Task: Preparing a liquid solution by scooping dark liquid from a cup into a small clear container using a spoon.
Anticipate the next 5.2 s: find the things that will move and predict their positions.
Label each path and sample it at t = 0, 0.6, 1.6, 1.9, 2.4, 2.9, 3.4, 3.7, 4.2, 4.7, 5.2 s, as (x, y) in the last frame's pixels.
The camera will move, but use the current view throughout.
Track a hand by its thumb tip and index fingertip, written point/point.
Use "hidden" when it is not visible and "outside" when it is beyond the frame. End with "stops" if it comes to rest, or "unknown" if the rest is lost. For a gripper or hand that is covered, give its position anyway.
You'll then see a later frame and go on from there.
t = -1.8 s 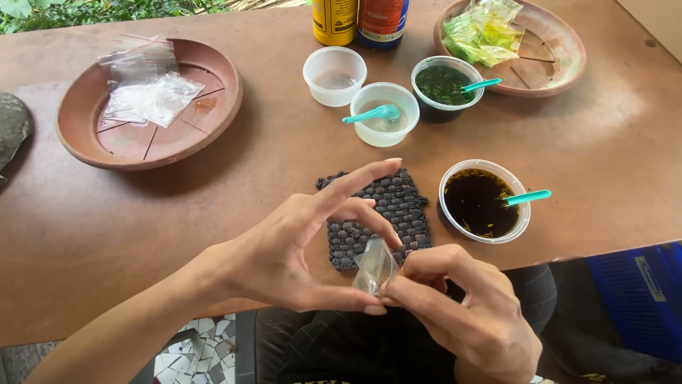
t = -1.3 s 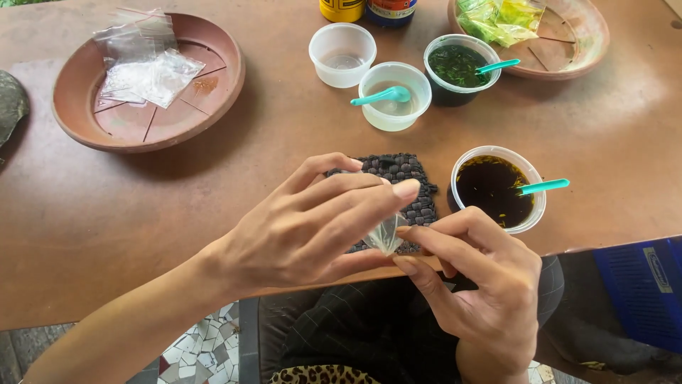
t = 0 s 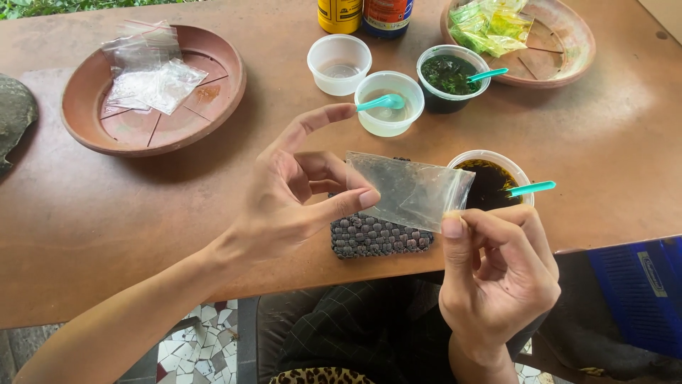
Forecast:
small clear zip bag: (409, 193) (415, 197) (406, 197) (403, 201) (396, 195) (375, 191) (376, 194) (375, 181) (398, 197) (375, 176) (380, 188)
left hand: (373, 199)/(352, 109) (375, 199)/(360, 110) (363, 174)/(349, 121) (364, 182)/(346, 111) (362, 171)/(343, 109) (411, 254)/(418, 211) (408, 248)/(409, 214) (403, 244)/(402, 212) (399, 240)/(403, 214) (368, 196)/(319, 82) (343, 182)/(345, 176)
right hand: (448, 214)/(453, 220) (454, 217)/(458, 226) (447, 211)/(451, 222) (450, 211)/(450, 221) (430, 208)/(435, 212) (405, 222)/(414, 244) (398, 224)/(407, 241) (381, 234)/(401, 217) (366, 247)/(396, 206) (377, 229)/(429, 192) (422, 210)/(425, 209)

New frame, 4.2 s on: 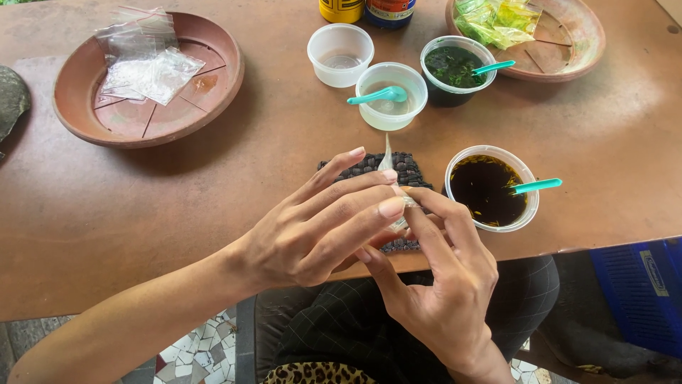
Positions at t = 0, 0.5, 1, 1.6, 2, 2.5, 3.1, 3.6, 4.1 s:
small clear zip bag: (394, 190) (370, 167) (376, 181) (365, 181) (365, 183) (358, 174) (381, 202) (393, 239) (388, 219)
left hand: (395, 234)/(399, 207) (363, 189)/(313, 68) (337, 174)/(339, 167) (325, 158)/(326, 157) (331, 160)/(334, 165) (334, 158)/(329, 161) (391, 235)/(377, 178) (408, 257)/(412, 205) (405, 257)/(398, 191)
right hand: (361, 241)/(393, 199) (372, 223)/(427, 184) (419, 203)/(422, 203) (407, 221)/(428, 203) (408, 207)/(410, 204) (400, 227)/(408, 222) (410, 233)/(437, 206) (409, 209)/(415, 208) (416, 209)/(427, 210)

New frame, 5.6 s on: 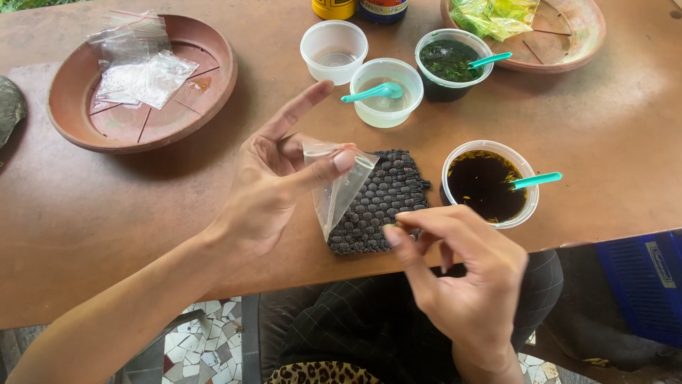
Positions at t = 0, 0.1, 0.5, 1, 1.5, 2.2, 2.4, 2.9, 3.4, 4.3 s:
small clear zip bag: (337, 187) (339, 188) (374, 197) (392, 208) (419, 191) (415, 196) (416, 200) (416, 192) stops
teal plastic spoon: (532, 181) (532, 181) (532, 181) (520, 183) (507, 166) (556, 154) (568, 157) (536, 154) (535, 154) (526, 157)
left hand: (347, 160)/(329, 85) (351, 164)/(334, 84) (388, 228)/(358, 127) (408, 237)/(402, 195) (432, 215)/(435, 171) (431, 222)/(439, 179) (431, 222)/(440, 175) (427, 212)/(429, 195) (428, 212)/(437, 186) (431, 229)/(430, 143)
right hand: (391, 226)/(399, 221) (372, 233)/(380, 224) (540, 214)/(530, 212) (540, 168)/(548, 162) (509, 150)/(523, 146) (583, 140)/(588, 146) (614, 136)/(606, 149) (582, 119)/(569, 141) (577, 117)/(567, 140) (547, 129)/(543, 146)

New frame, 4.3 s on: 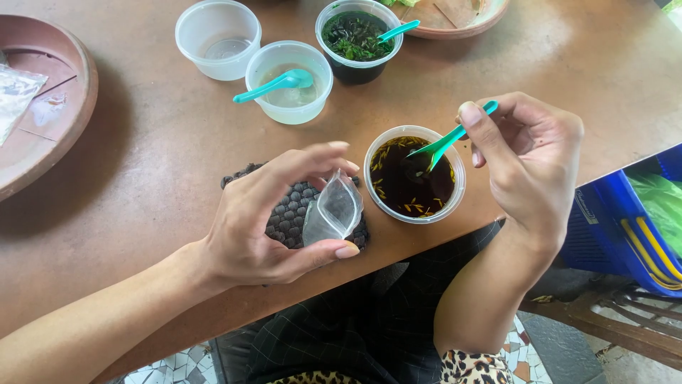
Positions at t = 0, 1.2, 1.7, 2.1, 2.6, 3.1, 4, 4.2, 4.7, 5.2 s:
small clear zip bag: (334, 210) (336, 207) (337, 215) (339, 219) (342, 217) (342, 215) (342, 216) (342, 216) (339, 217) (352, 211)
teal plastic spoon: (450, 139) (453, 130) (449, 138) (447, 139) (455, 135) (467, 137) (443, 146) (442, 146) (453, 142) (471, 137)
left hand: (358, 247)/(335, 148) (355, 236)/(336, 186) (352, 255)/(337, 188) (363, 254)/(337, 186) (364, 255)/(332, 174) (361, 253)/(332, 171) (360, 252)/(335, 174) (360, 253)/(335, 176) (364, 253)/(338, 175) (379, 231)/(338, 141)
right hand: (465, 106)/(464, 124) (493, 90)/(483, 112) (483, 93)/(471, 115) (478, 94)/(467, 118) (490, 91)/(479, 116) (510, 104)/(497, 119) (469, 97)/(457, 123) (467, 98)/(456, 121) (485, 95)/(472, 115) (513, 91)/(500, 127)

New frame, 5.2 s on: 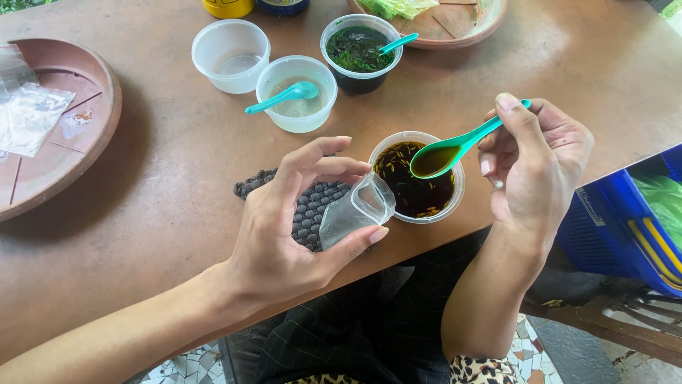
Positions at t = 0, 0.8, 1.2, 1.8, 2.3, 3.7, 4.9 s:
small clear zip bag: (356, 210) (353, 219) (339, 212) (332, 199) (327, 205) (309, 197) (308, 197)
teal plastic spoon: (468, 140) (436, 169) (384, 207) (446, 146) (490, 128) (477, 133) (469, 133)
left hand: (382, 229)/(342, 146) (386, 235)/(343, 144) (357, 233)/(323, 145) (349, 223)/(305, 138) (349, 227)/(304, 138) (319, 214)/(311, 176) (338, 214)/(300, 144)
right hand: (506, 96)/(495, 130) (475, 121)/(461, 149) (387, 212)/(397, 199) (500, 116)/(484, 133) (550, 102)/(528, 110) (522, 131)/(506, 116) (503, 111)/(490, 117)

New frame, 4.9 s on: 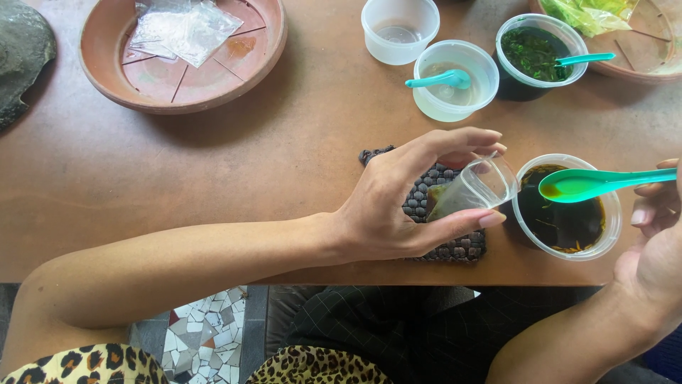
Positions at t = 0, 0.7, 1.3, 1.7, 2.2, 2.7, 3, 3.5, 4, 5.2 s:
small clear zip bag: (471, 191) (474, 198) (472, 198) (473, 202) (472, 205) (475, 208) (474, 208) (464, 207) (474, 201) (489, 197)
teal plastic spoon: (620, 180) (610, 186) (606, 184) (620, 182) (641, 187) (646, 188) (642, 184) (577, 189) (608, 172) (616, 188)
left hand: (495, 219)/(491, 136) (496, 223)/(503, 159) (496, 235)/(495, 153) (499, 239)/(500, 165) (498, 242)/(505, 168) (497, 244)/(503, 166) (495, 241)/(506, 165) (495, 239)/(500, 152) (495, 232)/(496, 142) (499, 228)/(501, 143)
right hand: outside/(657, 172) (673, 158)/(645, 167) (669, 155)/(643, 167) (677, 160)/(655, 172) (679, 194)/(669, 194) outside/(662, 208) outside/(674, 172) (641, 167)/(613, 181) outside/(657, 152) outside/(662, 181)

